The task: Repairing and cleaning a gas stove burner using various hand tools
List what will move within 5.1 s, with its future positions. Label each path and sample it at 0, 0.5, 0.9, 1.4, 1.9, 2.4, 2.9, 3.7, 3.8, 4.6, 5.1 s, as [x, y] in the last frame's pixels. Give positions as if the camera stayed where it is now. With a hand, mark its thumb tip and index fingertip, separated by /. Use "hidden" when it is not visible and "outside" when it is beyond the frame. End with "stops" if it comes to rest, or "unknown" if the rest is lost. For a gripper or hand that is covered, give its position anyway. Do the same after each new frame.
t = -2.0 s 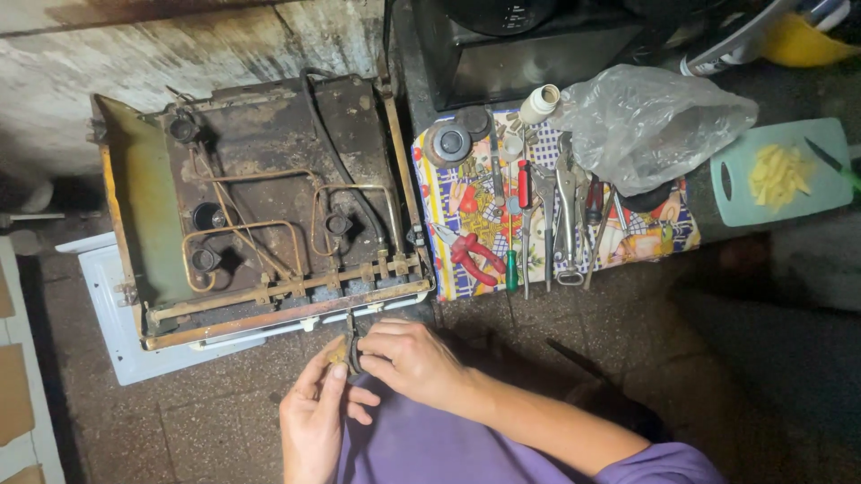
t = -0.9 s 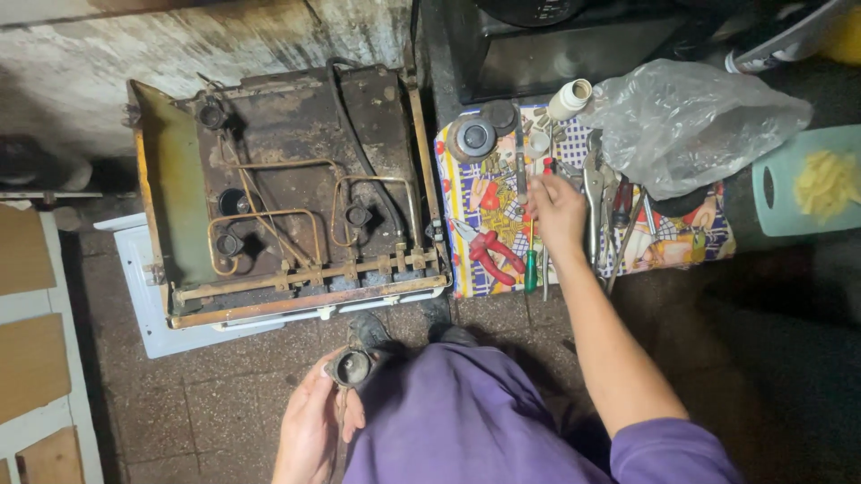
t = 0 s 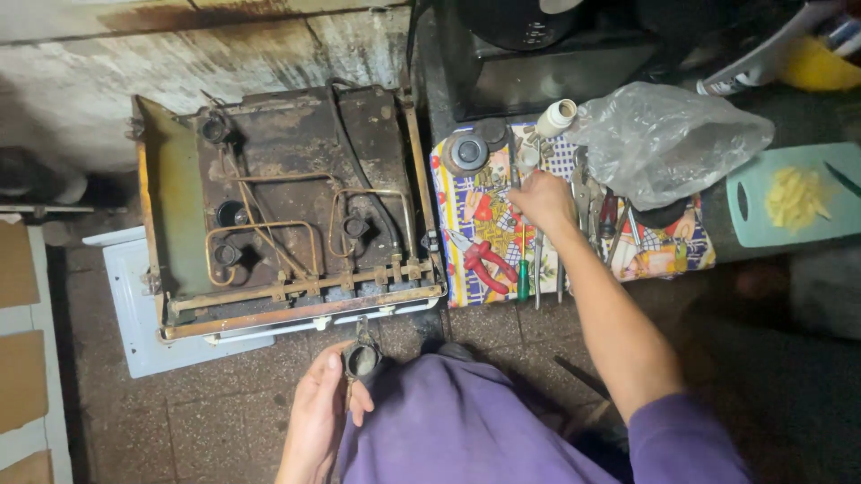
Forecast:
round metal burner cup with copper gas tube: [361, 360] [364, 348] [350, 350] [335, 374] [332, 394] [316, 391] [310, 387] [326, 384] [326, 388] [329, 392] [337, 392]
thin metal knife with worn handle: [515, 172] [538, 205] [481, 317] [414, 379] [384, 393] [341, 387] [313, 384] [439, 447] [334, 395] [417, 455] [352, 424]
left hand: [333, 353]/[357, 343] [337, 342]/[361, 335] [318, 345]/[351, 328] [302, 377]/[333, 361] [301, 389]/[342, 373] [287, 390]/[328, 373] [288, 388]/[321, 372] [303, 389]/[327, 377] [302, 389]/[328, 377] [308, 397]/[327, 386] [322, 380]/[335, 398]
right hand: [515, 197]/[524, 207] [549, 237]/[552, 214] [501, 335]/[489, 302] [418, 398]/[424, 406] [415, 405]/[429, 411] [394, 391]/[402, 394] [343, 398]/[348, 385] [338, 405]/[359, 413] [345, 408]/[359, 409] [344, 405]/[350, 439] [364, 393]/[365, 396]

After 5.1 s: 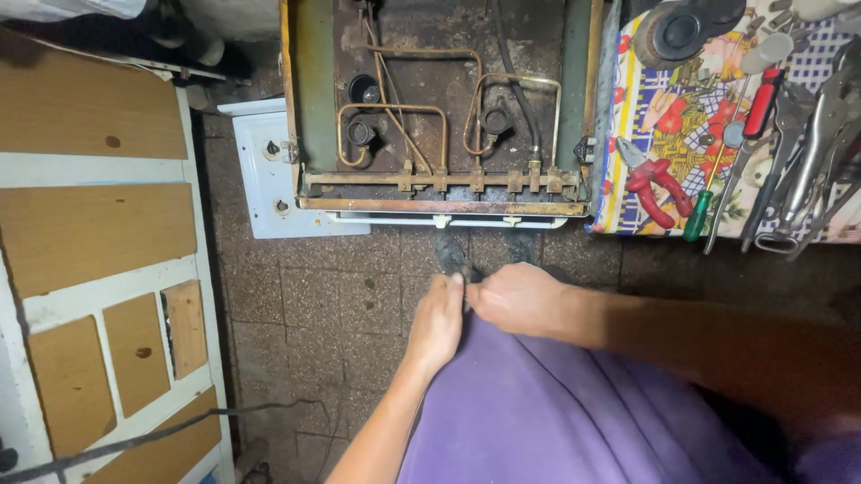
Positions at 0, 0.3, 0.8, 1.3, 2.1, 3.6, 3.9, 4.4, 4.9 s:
round metal burner cup with copper gas tube: [464, 290] [435, 288] [397, 307] [398, 306] [415, 317] [455, 300] [460, 291] [457, 310] [337, 267]
thin metal knife with worn handle: [493, 325] [459, 300] [471, 320] [446, 306] [470, 254] hidden hidden hidden [527, 319]
left hand: [453, 276]/[459, 296] [421, 270]/[446, 292] [368, 279]/[429, 305] [363, 284]/[429, 301] [403, 298]/[436, 308] [435, 300]/[454, 293] [447, 307]/[454, 283] [449, 331]/[451, 298] [303, 259]/[345, 251]
right hand: [488, 297]/[488, 300] [480, 305]/[491, 311] [478, 328]/[501, 341] [475, 308]/[478, 309] [434, 333]/[447, 320] [465, 315]/[475, 330] [458, 308]/[467, 333] [467, 334]/[491, 352] [507, 293]/[532, 341]

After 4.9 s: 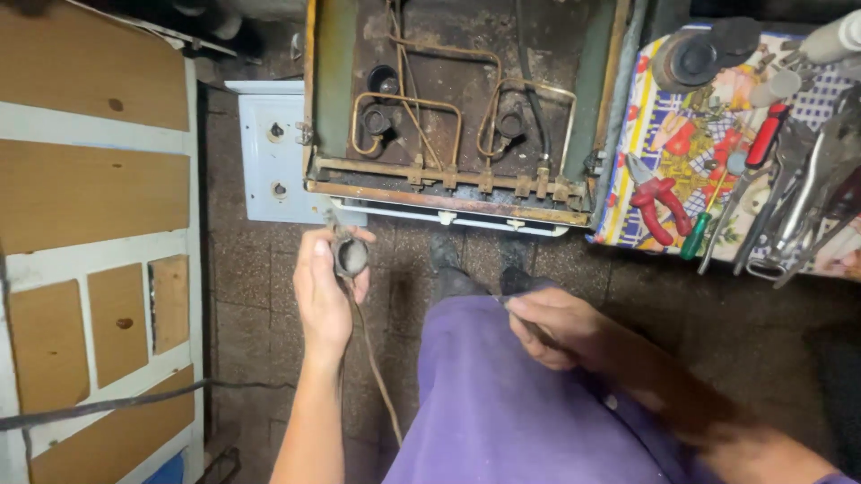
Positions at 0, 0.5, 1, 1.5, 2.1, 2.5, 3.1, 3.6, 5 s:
round metal burner cup with copper gas tube: [350, 255] [413, 317] [416, 322] [423, 322] [445, 321] [477, 341] [514, 321] [475, 286] [475, 277]
thin metal knife with worn handle: [527, 324] [501, 308] [472, 319] [516, 247] [502, 263] [584, 307] [587, 299] [590, 292] [582, 301]
left hand: [318, 243]/[358, 240] [389, 281]/[436, 300] [388, 285]/[438, 318] [398, 294]/[438, 313] [436, 289]/[463, 326] [469, 311]/[476, 335] [514, 330]/[505, 311] [455, 266]/[472, 295] [471, 262]/[468, 281]
right hand: [510, 297]/[530, 346] [501, 300]/[510, 347] [482, 325]/[508, 329] [454, 316]/[464, 313] [463, 332]/[478, 332] [478, 334]/[504, 341] [516, 346]/[509, 360] [499, 300]/[502, 302] [492, 293]/[496, 294]

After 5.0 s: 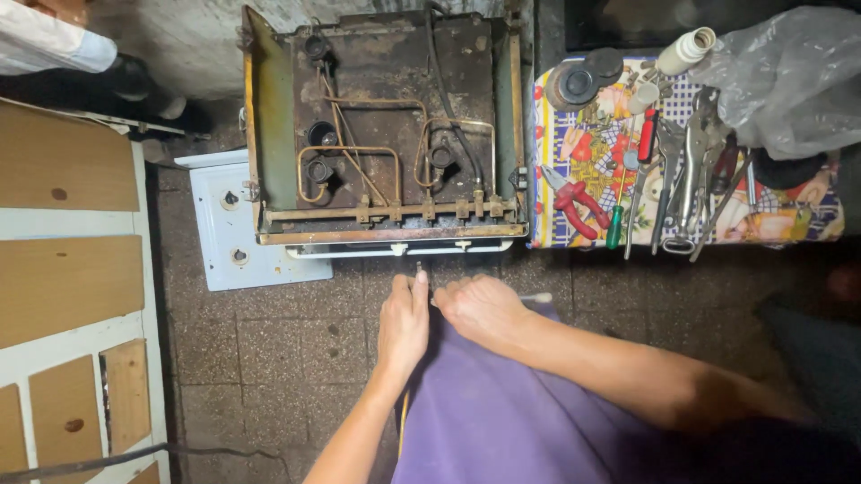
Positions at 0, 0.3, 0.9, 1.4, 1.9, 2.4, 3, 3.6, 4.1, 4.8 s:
round metal burner cup with copper gas tube: [426, 293] [442, 322] [363, 282] [390, 306] [392, 308] [391, 314] [397, 337] [317, 244] [345, 221] [327, 309]
thin metal knife with worn handle: [529, 298] [549, 321] [471, 301] [454, 296] [439, 290] [445, 278] [460, 281] [507, 292] [556, 295] [623, 255]
left hand: [420, 279]/[422, 298] [434, 309]/[435, 328] [338, 276]/[374, 273] [363, 281]/[400, 289] [363, 281]/[406, 287] [360, 280]/[415, 305] [371, 295]/[432, 332] [327, 244]/[305, 222] [348, 232]/[335, 222] [330, 310]/[328, 302]
right hand: [448, 306]/[452, 308] [455, 334]/[476, 344] [475, 302]/[499, 332] [465, 299]/[483, 341] [453, 297]/[477, 339] [465, 293]/[491, 329] [475, 301]/[497, 328] [509, 285]/[525, 316] [533, 284]/[547, 316] [599, 233]/[598, 248]

